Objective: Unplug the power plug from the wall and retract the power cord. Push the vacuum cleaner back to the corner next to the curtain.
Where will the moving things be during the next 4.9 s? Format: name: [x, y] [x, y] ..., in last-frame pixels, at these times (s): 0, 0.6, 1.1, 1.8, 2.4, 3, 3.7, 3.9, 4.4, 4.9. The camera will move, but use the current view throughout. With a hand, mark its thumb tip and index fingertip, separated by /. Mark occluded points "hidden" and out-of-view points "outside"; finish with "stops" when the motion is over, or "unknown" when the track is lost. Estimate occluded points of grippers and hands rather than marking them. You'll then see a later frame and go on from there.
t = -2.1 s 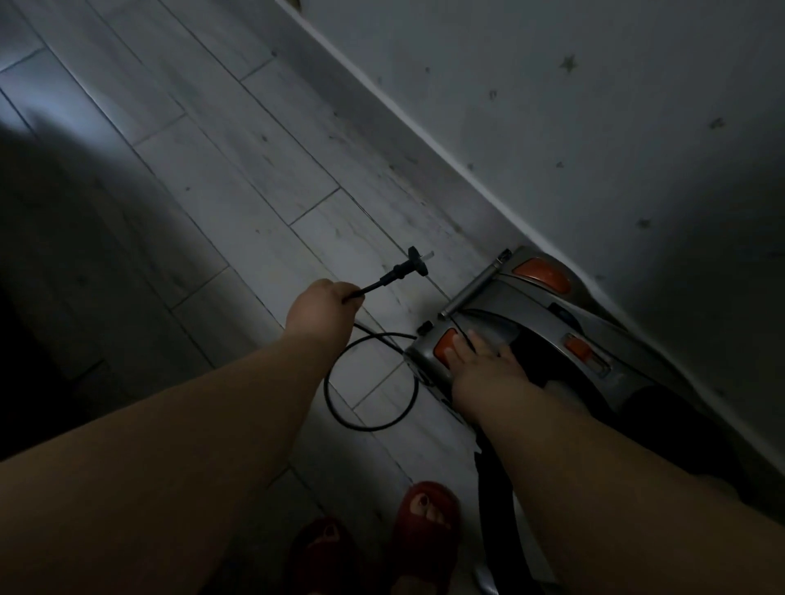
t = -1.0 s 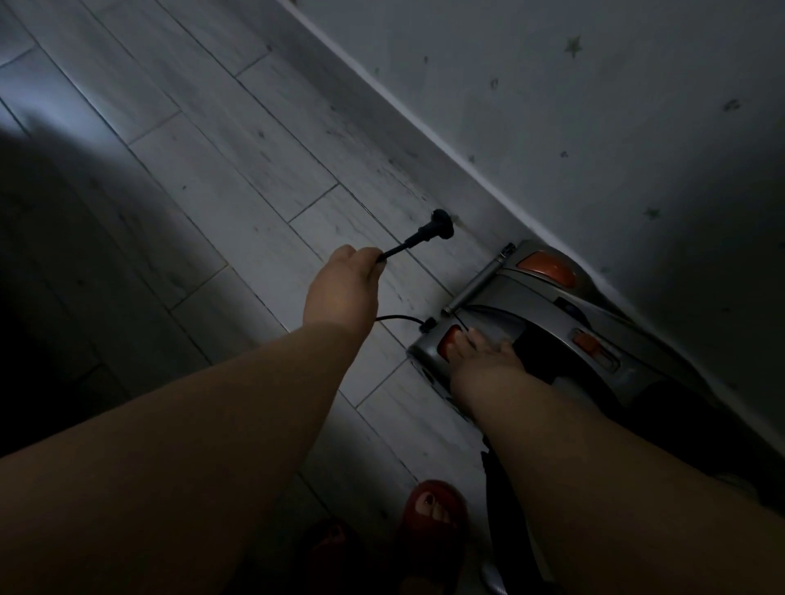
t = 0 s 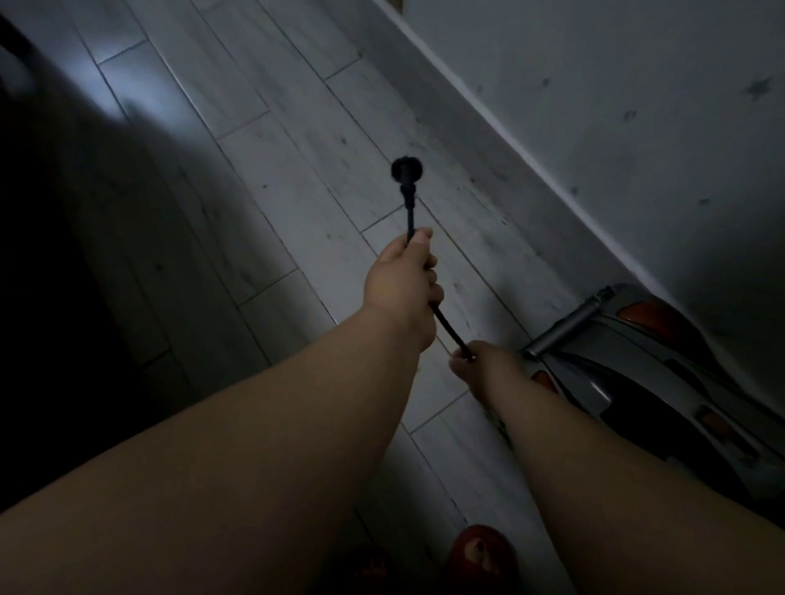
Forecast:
black power cord with plug: [407, 180] [317, 289] [373, 239] [479, 290] [470, 328] [489, 347] hidden hidden hidden hidden
gray canister vacuum cleaner with orange buttons: [681, 423] [681, 423] [681, 423] [681, 423] [681, 423] [681, 423] [681, 423] [681, 423] [674, 440] [663, 428]
ribbed gray vacuum hose with black handle: outside outside outside outside outside outside outside outside outside [611, 564]
left hand: [422, 238]/[433, 236] [356, 284]/[352, 270] [392, 299]/[408, 286] [463, 354]/[487, 348] [450, 348]/[470, 342] [495, 358]/[466, 328] [542, 383]/[520, 358] [610, 401]/[588, 375] [693, 440]/[664, 418] [670, 441]/[682, 428]
right hand: [452, 356]/[456, 358] [467, 236]/[445, 229] [536, 354]/[519, 317] [568, 454]/[546, 388] [551, 455]/[542, 389] [556, 467]/[541, 388] [598, 444]/[569, 385] [677, 443]/[647, 375] [714, 463]/[699, 381] [679, 425]/[668, 354]

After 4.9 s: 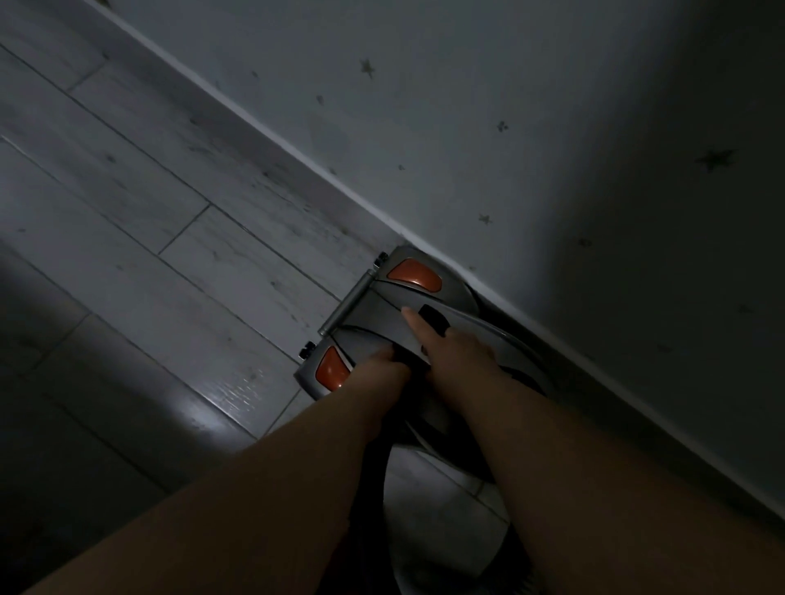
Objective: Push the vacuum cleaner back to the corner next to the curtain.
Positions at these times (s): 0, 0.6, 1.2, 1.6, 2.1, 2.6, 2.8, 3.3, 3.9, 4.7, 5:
gray canister vacuum cleaner with orange buttons: [435, 362] [441, 368] [432, 371] [427, 378] [430, 376] [425, 378] [401, 371] [101, 215] hidden hidden hidden
ribbed gray vacuum hose with black handle: [370, 497] [351, 546] [356, 569] [323, 580] [332, 565] [331, 584] outside hidden hidden hidden hidden
left hand: [407, 377]/[417, 363] [393, 380]/[395, 351] [402, 403]/[395, 371] [370, 420]/[350, 385] [397, 373]/[384, 339] [391, 373]/[387, 330] [355, 349]/[352, 304] unknown
right hand: [423, 359]/[405, 303] [418, 364]/[422, 307] [420, 374]/[423, 317] [426, 370]/[425, 321] [414, 366]/[427, 340] [406, 371]/[418, 350] [371, 350]/[391, 330] unknown

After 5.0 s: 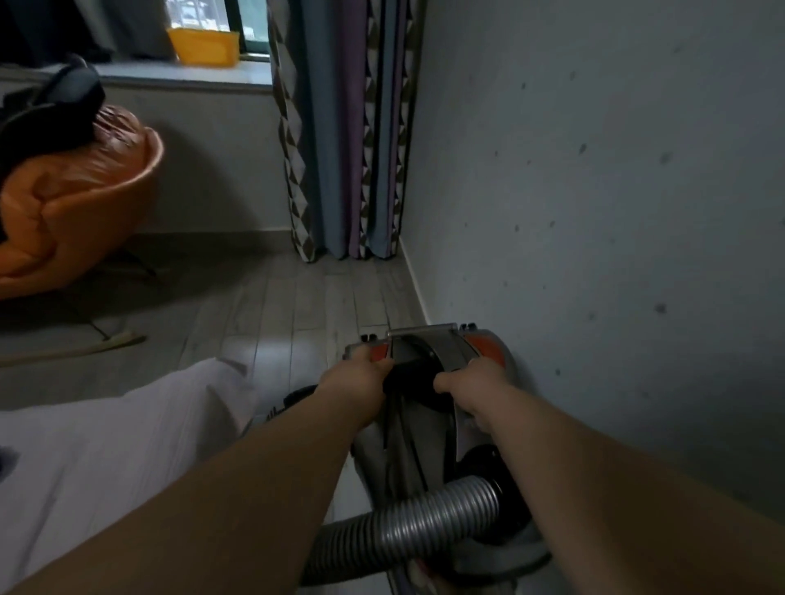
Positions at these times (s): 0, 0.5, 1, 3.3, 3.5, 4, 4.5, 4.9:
gray canister vacuum cleaner with orange buttons: [442, 442] [409, 302] [393, 255] [381, 283] stops
ribbed gray vacuum hose with black handle: [362, 540] [353, 315] [348, 240] [334, 248] [332, 249] [334, 250] [335, 235] [331, 241]
left hand: [384, 388]/[393, 358] [362, 249]/[373, 238] [362, 210]/[369, 202] [363, 254]/[363, 245] [352, 253]/[353, 248] [354, 251]/[355, 249] [367, 245]/[364, 245] [356, 253]/[357, 242]
right hand: [431, 384]/[458, 375] [394, 245]/[409, 249] [381, 207]/[394, 213] [374, 256]/[384, 255] [375, 256]/[384, 249] [375, 256]/[384, 249] [368, 250]/[371, 249] [373, 257]/[372, 248]

